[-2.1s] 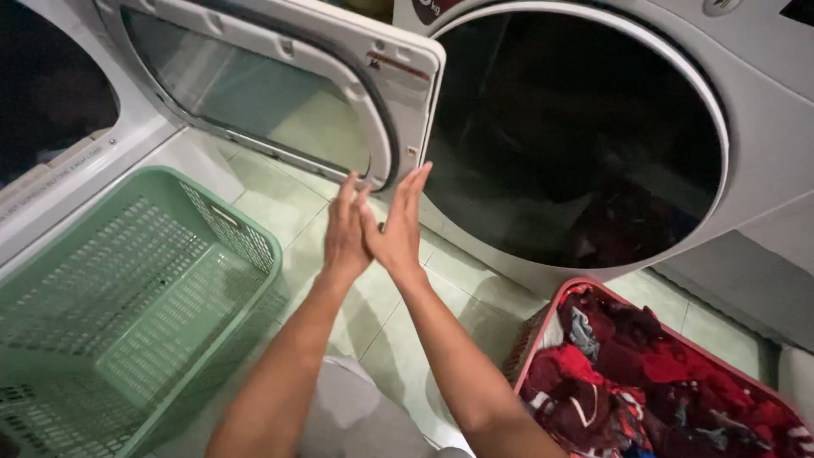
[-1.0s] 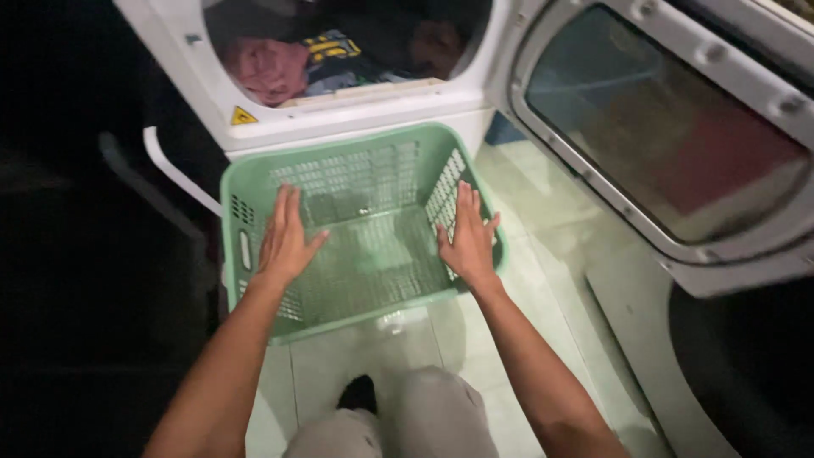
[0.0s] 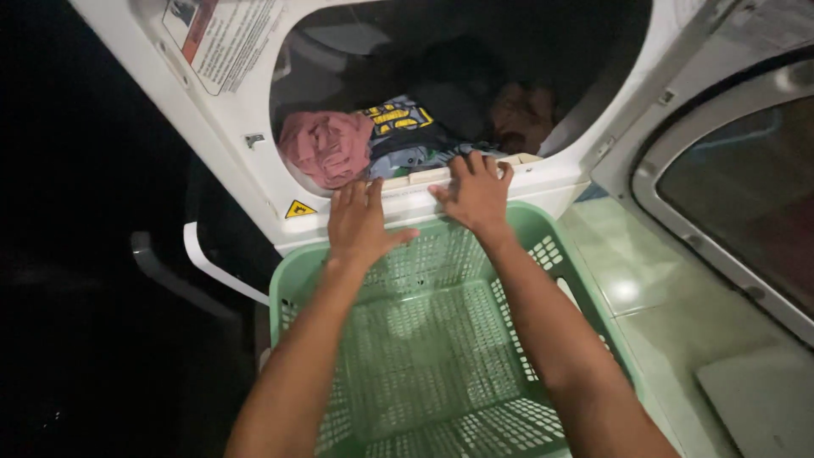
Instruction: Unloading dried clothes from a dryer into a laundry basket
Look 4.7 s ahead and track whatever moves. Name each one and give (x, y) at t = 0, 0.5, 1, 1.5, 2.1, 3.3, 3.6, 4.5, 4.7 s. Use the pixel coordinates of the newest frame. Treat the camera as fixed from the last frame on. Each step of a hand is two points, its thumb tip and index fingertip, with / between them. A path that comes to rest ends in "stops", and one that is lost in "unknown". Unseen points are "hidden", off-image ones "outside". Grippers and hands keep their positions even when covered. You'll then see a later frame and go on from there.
pink garment: (327, 146) (327, 146) (327, 146) (327, 146) (327, 146) (388, 206) (359, 227) (370, 290) (364, 309)
left hand: (413, 236)/(379, 181) (412, 223)/(374, 187) (399, 218)/(378, 188) (399, 220)/(375, 192) (410, 251)/(383, 193) (401, 254)/(388, 224) (357, 252)/(345, 232) (383, 306)/(353, 265) (362, 325)/(352, 287)
right hand: (433, 193)/(453, 170) (431, 194)/(452, 175) (425, 199)/(455, 173) (438, 203)/(460, 175) (442, 199)/(462, 181) (407, 247)/(434, 163) (377, 271)/(376, 195) (377, 285)/(369, 282) (384, 325)/(364, 290)

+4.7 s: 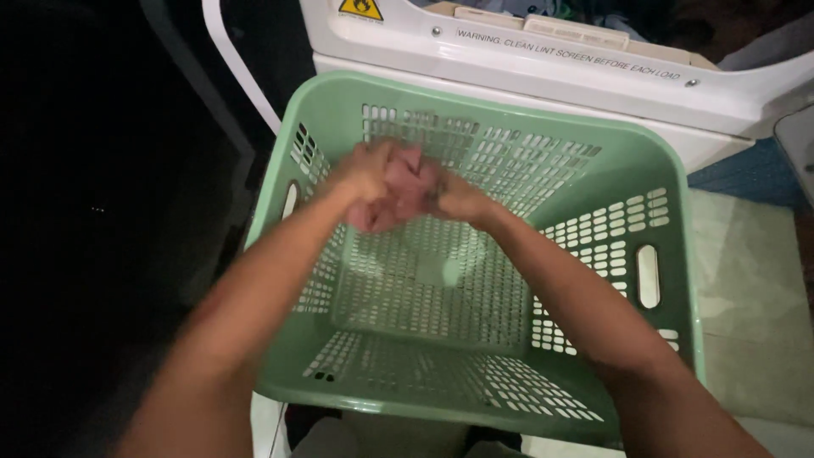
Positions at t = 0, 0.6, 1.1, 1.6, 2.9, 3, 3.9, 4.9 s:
pink garment: (397, 187) (444, 282) (446, 277) (440, 281) stops
black garment with red print: outside outside outside outside outside outside (591, 58) (546, 69)
left hand: (389, 200)/(395, 154) (447, 291)/(450, 249) (441, 267)/(424, 256) (549, 71)/(559, 46) outside (551, 63)/(574, 36) (511, 46)/(474, 36) (522, 84)/(496, 55)
right hand: (415, 207)/(407, 160) (468, 269)/(463, 261) (484, 248)/(470, 242) (637, 12)/outside (594, 44)/outside (609, 49)/outside (616, 95)/(633, 85) (696, 49)/outside

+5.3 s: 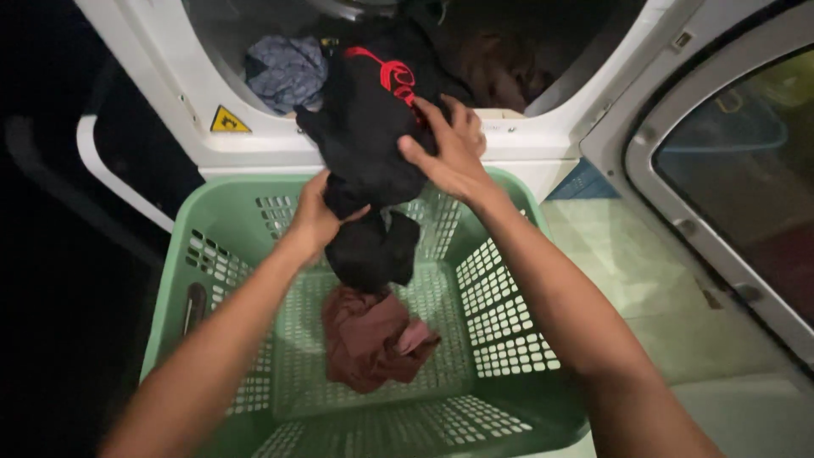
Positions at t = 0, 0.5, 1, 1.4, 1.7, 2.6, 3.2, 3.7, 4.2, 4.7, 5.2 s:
black garment with red print: (373, 153) (354, 183) (346, 212) (361, 232) (375, 296) (374, 326) (374, 335) stops
brown garment: (500, 69) (500, 69) (500, 69) (500, 69) (500, 69) (500, 69) (500, 69) (500, 69) (490, 59) (476, 57) (416, 143)
left hand: (364, 211)/(357, 171) (338, 193)/(300, 153) (349, 232)/(326, 187) (357, 257)/(344, 205) (360, 321)/(368, 287) (370, 367)/(384, 300) (381, 278)/(369, 217) (391, 163)/(368, 109) (393, 174)/(375, 115) (399, 178)/(379, 111) (424, 209)/(378, 89)
right hand: (401, 139)/(416, 101) (380, 191)/(375, 173) (432, 193)/(402, 227) (412, 207)/(380, 222) (387, 291)/(391, 259) (394, 342)/(395, 295) (414, 221)/(417, 210) (461, 111)/(462, 76) (479, 102)/(505, 28) (496, 87)/(497, 61) (441, 138)/(430, 118)

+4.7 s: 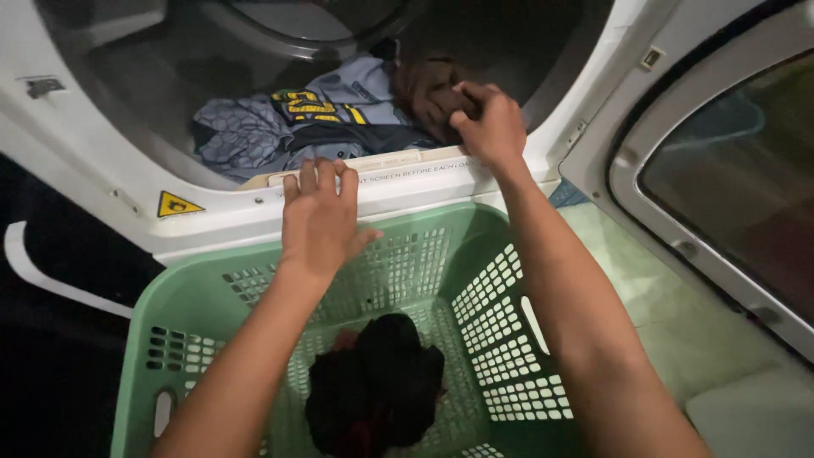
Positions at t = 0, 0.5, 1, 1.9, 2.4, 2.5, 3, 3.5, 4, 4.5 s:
brown garment: (435, 95) (380, 208) (384, 358) (388, 396) (368, 388) stops
gray jersey with yellow print: (295, 121) (295, 121) (295, 121) (295, 121) (295, 121) (295, 121) (295, 121) (289, 131) (289, 159) (234, 220)
left hand: (373, 231)/(339, 166) (401, 279)/(324, 162) (358, 370)/(396, 342) (364, 422)/(411, 409) (362, 288)/(361, 297) (323, 216)/(322, 218) (324, 173)/(287, 162) (320, 172)/(251, 118) (274, 186)/(269, 165) (223, 206)/(210, 191)
right hand: (462, 119)/(459, 90) (409, 190)/(393, 171) (418, 345)/(368, 294) (425, 390)/(373, 359) (368, 300)/(356, 313) (343, 230)/(321, 197) (338, 131)/(362, 51) (362, 120)/(354, 110) (332, 158)/(315, 145) (233, 256)/(263, 179)

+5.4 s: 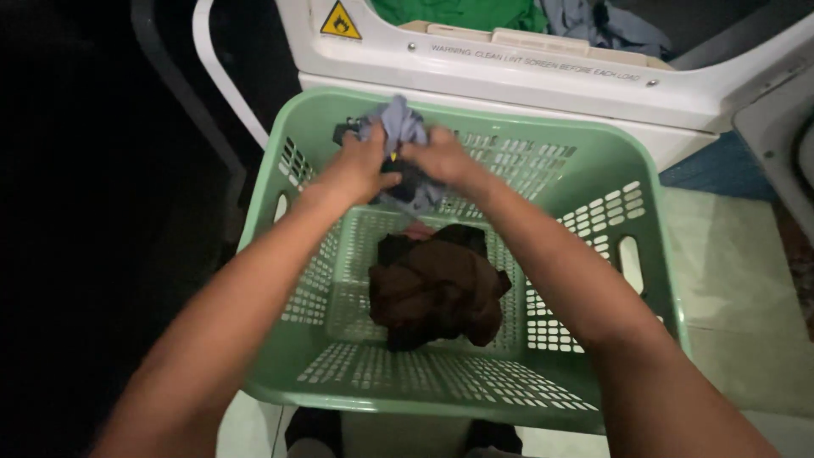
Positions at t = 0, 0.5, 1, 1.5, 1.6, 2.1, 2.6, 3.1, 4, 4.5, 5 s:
gray jersey with yellow print: (397, 155) (358, 203) (369, 197) (367, 198) (374, 205) (375, 212) stops
green garment: (458, 13) (458, 13) (458, 13) (458, 13) (458, 13) (458, 13) outside outside (433, 118) (408, 93) (340, 105)
left hand: (399, 179)/(378, 128) (358, 235)/(357, 215) (381, 213)/(367, 191) (370, 242)/(380, 202) (383, 245)/(371, 215) (485, 26)/(480, 23) (472, 30)/outside outside (417, 55)/outside (431, 160)/(349, 73) (334, 129)/(371, 128)
right hand: (381, 152)/(396, 153) (360, 208)/(380, 197) (387, 233)/(381, 220) (399, 225)/(385, 179) (410, 215)/(386, 183) (552, 10)/outside (538, 16)/(548, 27) (541, 15)/(550, 12) (427, 119)/(447, 42) (417, 108)/(433, 62) (392, 137)/(373, 121)

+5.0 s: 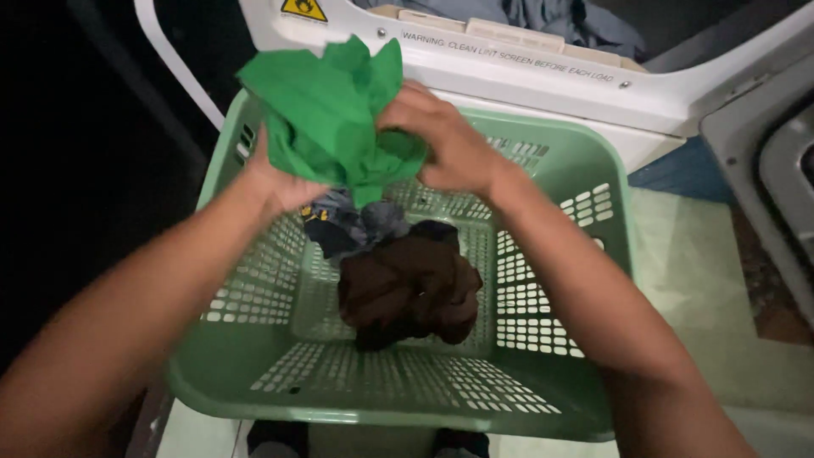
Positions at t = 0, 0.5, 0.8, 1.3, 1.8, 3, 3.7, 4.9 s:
green garment: (337, 117) (319, 248) (321, 302) (321, 302) (333, 285) stops
light blue shirt: (541, 18) (541, 18) (541, 18) (541, 18) (541, 18) outside outside (533, 9)
left hand: (333, 143)/(368, 139) (322, 252)/(326, 225) (330, 303)/(326, 275) (324, 336)/(324, 314) (334, 310)/(319, 289) (474, 16)/outside outside (497, 17)/(433, 4)
right hand: (391, 151)/(372, 135) (393, 248)/(373, 220) (363, 290)/(357, 275) (369, 309)/(347, 299) (405, 215)/(370, 203) outside (504, 14)/outside (527, 61)/(521, 63)

